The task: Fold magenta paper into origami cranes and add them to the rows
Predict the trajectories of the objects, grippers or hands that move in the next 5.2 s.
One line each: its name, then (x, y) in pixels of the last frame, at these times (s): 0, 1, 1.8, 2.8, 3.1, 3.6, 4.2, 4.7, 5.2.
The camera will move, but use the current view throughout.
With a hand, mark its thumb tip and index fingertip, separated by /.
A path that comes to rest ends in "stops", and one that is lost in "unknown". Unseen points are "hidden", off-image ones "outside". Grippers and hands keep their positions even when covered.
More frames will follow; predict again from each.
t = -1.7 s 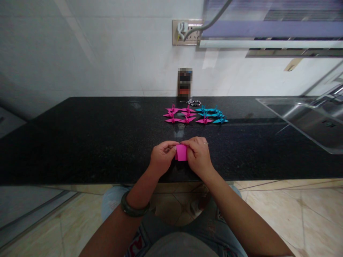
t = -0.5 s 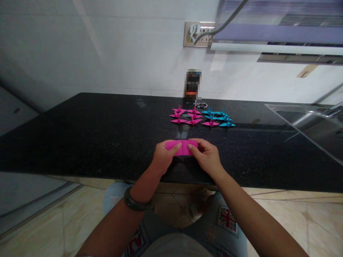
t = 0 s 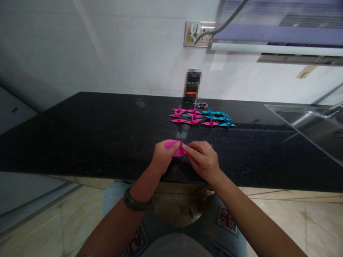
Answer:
magenta origami paper: (177, 149) (175, 149) (175, 149) (180, 144) (180, 142) (179, 142) (178, 142) (179, 143) (177, 141)
left hand: (181, 144)/(180, 143) (176, 141)/(178, 145) (181, 147)/(180, 144) (181, 144)/(180, 140) (186, 151)/(188, 152) (187, 151)/(188, 150) (186, 148)/(186, 151) (187, 150)/(187, 153) (183, 147)/(185, 150)
right hand: (190, 154)/(183, 146) (188, 159)/(179, 148) (188, 158)/(179, 150) (186, 140)/(189, 145) (187, 137)/(188, 142) (187, 138)/(187, 142) (186, 139)/(185, 141) (186, 138)/(187, 143) (186, 140)/(188, 147)

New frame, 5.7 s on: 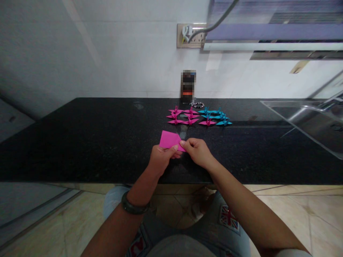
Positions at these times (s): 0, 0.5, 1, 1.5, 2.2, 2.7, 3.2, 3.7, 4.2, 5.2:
magenta origami paper: (171, 141) (168, 139) (174, 143) (169, 141) (172, 145) (177, 145) (183, 147) (178, 152) stops
left hand: (178, 147)/(180, 149) (175, 144)/(177, 147) (183, 149)/(183, 152) (178, 146)/(179, 148) (176, 151)/(175, 159) (177, 146)/(178, 147) (178, 147)/(181, 144) (177, 145)/(180, 146) stops
right hand: (182, 143)/(188, 152) (183, 145)/(187, 153) (179, 140)/(182, 144) (178, 142)/(180, 147) (178, 145)/(169, 135) (179, 146)/(179, 130) (185, 145)/(184, 141) (189, 153)/(179, 148) (191, 157)/(179, 150) (188, 158)/(178, 150)

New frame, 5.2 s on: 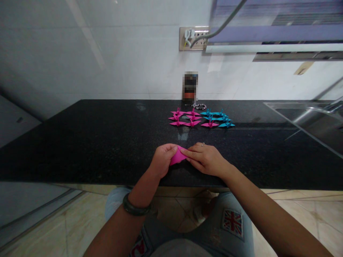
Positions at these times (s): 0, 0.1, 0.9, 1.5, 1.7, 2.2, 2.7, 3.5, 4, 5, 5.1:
right hand: (190, 161)/(180, 152) (190, 161)/(180, 152) (189, 161)/(179, 152) (185, 151)/(184, 152) (184, 151)/(183, 154) (184, 151)/(184, 154) (184, 151)/(183, 153) (195, 144)/(194, 145) (181, 153)/(186, 157) (182, 152)/(183, 156) (182, 152)/(183, 156)

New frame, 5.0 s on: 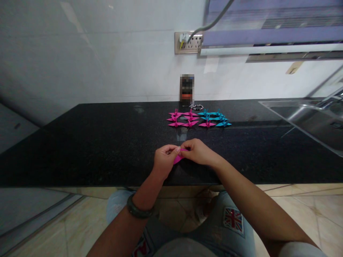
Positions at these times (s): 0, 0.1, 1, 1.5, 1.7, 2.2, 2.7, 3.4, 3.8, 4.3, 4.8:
magenta origami paper: (179, 156) (179, 156) (181, 150) (178, 142) (174, 141) (179, 142) (180, 146) (179, 145) (187, 151) stops
left hand: (180, 149)/(181, 150) (181, 149)/(180, 149) (180, 148)/(180, 149) (175, 143)/(182, 148) (175, 145)/(180, 147) (172, 143)/(173, 149) (173, 144)/(175, 154) (172, 143)/(174, 153) (179, 147)/(177, 153) (178, 143)/(180, 153) (179, 145)/(182, 152)
right hand: (181, 152)/(182, 156) (181, 152)/(182, 156) (182, 145)/(180, 148) (185, 145)/(180, 143) (180, 153)/(174, 149) (184, 142)/(184, 147) (184, 146)/(182, 147) (185, 145)/(182, 146) (182, 153)/(182, 150) (185, 150)/(182, 149) (184, 149)/(180, 144)

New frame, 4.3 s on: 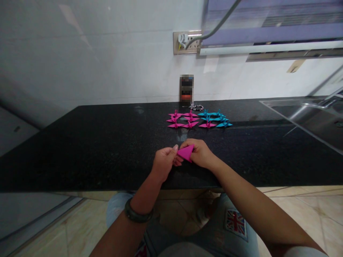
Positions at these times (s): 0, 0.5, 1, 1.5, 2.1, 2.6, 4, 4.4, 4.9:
magenta origami paper: (186, 153) (186, 152) (181, 148) (181, 144) (179, 145) (184, 148) (179, 144) (178, 144) (181, 146)
left hand: (178, 146)/(180, 156) (179, 148)/(182, 154) (175, 145)/(178, 151) (175, 146)/(178, 154) (183, 152)/(185, 156) (187, 156)/(188, 159) (178, 149)/(178, 154) (178, 149)/(177, 154) (181, 151)/(181, 153)
right hand: (185, 153)/(182, 152) (184, 151)/(180, 147) (185, 146)/(185, 147) (193, 137)/(184, 142) (184, 145)/(183, 146) (184, 145)/(184, 148) (180, 154)/(180, 154) (182, 150)/(184, 152) (184, 147)/(183, 145)

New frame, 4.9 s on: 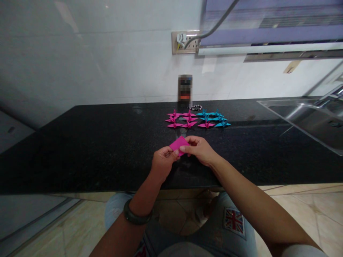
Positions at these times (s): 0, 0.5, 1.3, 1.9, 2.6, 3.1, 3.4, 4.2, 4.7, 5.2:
magenta origami paper: (180, 146) (182, 147) (177, 155) (173, 151) (174, 151) (174, 152) stops
left hand: (180, 151)/(179, 153) (184, 156)/(183, 160) (174, 148)/(175, 147) (169, 144)/(170, 144) (171, 145)/(172, 144) (171, 146)/(173, 146) (170, 147)/(174, 147) (173, 147)/(173, 149) (173, 148)/(173, 149) (177, 150)/(175, 150)
right hand: (182, 147)/(182, 145) (181, 149)/(181, 148) (180, 156)/(183, 155) (180, 151)/(182, 150) (181, 149)/(179, 148) (181, 157)/(174, 151) (182, 158)/(174, 153) (180, 158)/(174, 154) (178, 155)/(184, 161) (179, 156)/(185, 160)

